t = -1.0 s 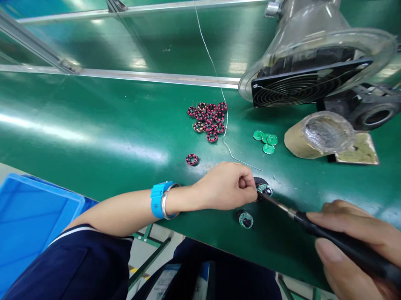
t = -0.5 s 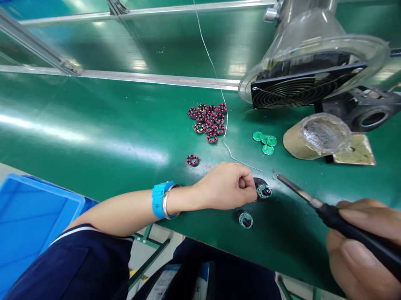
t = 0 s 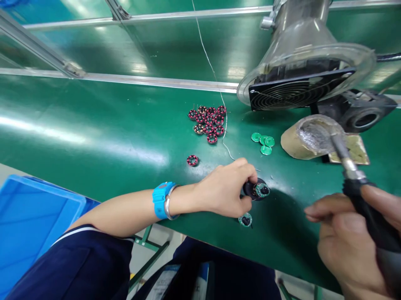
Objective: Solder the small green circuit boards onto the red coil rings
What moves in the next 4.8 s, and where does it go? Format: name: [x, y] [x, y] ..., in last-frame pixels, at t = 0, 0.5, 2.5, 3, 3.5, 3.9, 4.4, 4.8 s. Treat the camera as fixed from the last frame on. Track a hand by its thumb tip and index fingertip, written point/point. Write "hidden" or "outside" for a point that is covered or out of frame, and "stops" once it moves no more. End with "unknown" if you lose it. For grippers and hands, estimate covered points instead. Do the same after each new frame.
soldering iron: [367, 204] [305, 219] hidden hidden [336, 207] [304, 217] [306, 215] [308, 215]
round green circuit board on coil ring: [262, 190] [259, 192] [262, 191] [262, 192] [262, 192] [261, 191] [268, 192] [270, 194]
left hand: [248, 198]/[254, 184] [256, 200]/[263, 185] [248, 192]/[249, 195] [247, 192]/[249, 194] [247, 192]/[248, 194] [248, 192]/[250, 194] [251, 195]/[254, 188] [257, 192]/[260, 195]
right hand: [330, 213]/[358, 189] [267, 193]/[271, 187] unknown

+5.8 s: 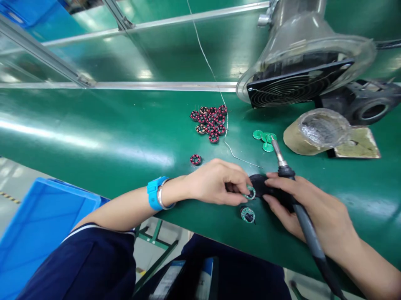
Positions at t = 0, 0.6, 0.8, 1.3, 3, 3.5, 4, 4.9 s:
soldering iron: [301, 213] [292, 204] [294, 209] [300, 210] hidden [292, 201] [341, 205] [339, 210]
round green circuit board on coil ring: [250, 193] [239, 208] stops
red coil ring: [196, 160] [196, 160] [206, 164] [261, 186] hidden [260, 186] stops
round green circuit board: [271, 137] [271, 137] [271, 137] [271, 137] [271, 137] [271, 137] [269, 146] [275, 162]
left hand: [247, 200]/[246, 199] [198, 175]/[197, 158] [213, 171]/[211, 161] [271, 199]/[262, 181] unknown

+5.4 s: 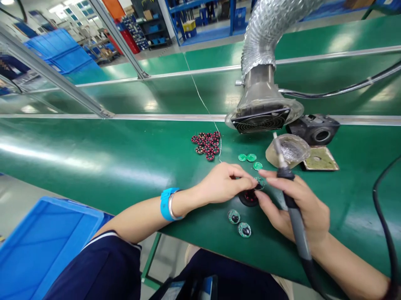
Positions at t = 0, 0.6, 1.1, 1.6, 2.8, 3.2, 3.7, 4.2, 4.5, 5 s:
soldering iron: [293, 210] [280, 206] [273, 203] [275, 211] [287, 220] [298, 219] [286, 220] [285, 222] [297, 225] [297, 213]
round green circuit board: [259, 183] [250, 192] [248, 191] [247, 192] [249, 192] stops
left hand: [258, 184]/[257, 190] [240, 193]/[244, 197] [245, 197]/[244, 196] [241, 191]/[243, 193] [240, 192]/[243, 195] [239, 192]/[242, 194] [239, 192]/[243, 195] [239, 192]/[243, 194] [240, 192]/[243, 195] [223, 170]/[228, 166]
right hand: [258, 193]/[265, 180] [257, 199]/[252, 185] [256, 198]/[248, 185] [258, 202]/[247, 191] [280, 215]/[267, 206] [290, 220]/[280, 205] [278, 219]/[265, 207] [276, 217]/[262, 209] [290, 226]/[277, 212] [289, 215]/[276, 201]

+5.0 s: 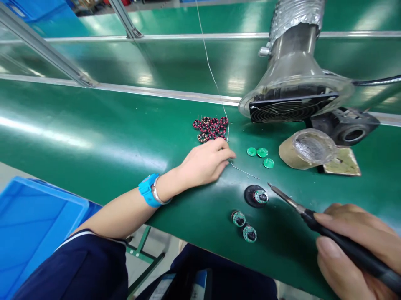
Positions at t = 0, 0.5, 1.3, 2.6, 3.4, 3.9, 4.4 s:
soldering iron: [338, 240] [364, 242] [336, 259] [317, 250] [315, 249] hidden hidden
silver solder wire: [224, 108] [208, 107] [204, 104] [207, 113] [208, 114] [208, 113] [199, 114]
left hand: [230, 165]/[236, 161] [236, 181]/[236, 184] [241, 192]/[242, 193] [243, 194]/[243, 192] [243, 194]/[242, 192] [243, 195]/[244, 191] [238, 186]/[244, 179]
right hand: [318, 235]/[311, 222] [330, 229]/[338, 211] [308, 237]/[307, 219] [298, 239]/[294, 227] [294, 241]/[291, 225] unknown

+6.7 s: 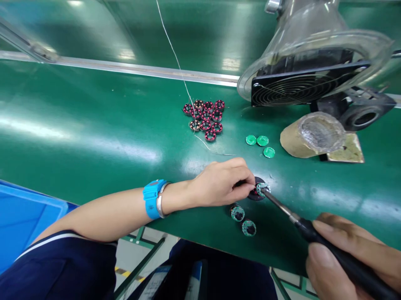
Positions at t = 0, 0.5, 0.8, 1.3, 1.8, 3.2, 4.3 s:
soldering iron: hidden hidden hidden [303, 221] [339, 242] [331, 253] [300, 213]

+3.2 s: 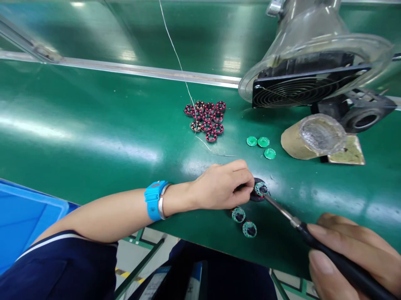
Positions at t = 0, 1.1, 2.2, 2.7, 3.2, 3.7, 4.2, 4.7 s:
soldering iron: [332, 255] [301, 215] [302, 214] [302, 214] [334, 260] [323, 260] [323, 258] [330, 260]
right hand: [312, 245]/[305, 231] [268, 193]/[264, 181] [268, 192]/[266, 181] [268, 192]/[266, 181] [320, 253]/[319, 231] [304, 246]/[296, 232] [302, 243]/[295, 230] [311, 246]/[301, 234]

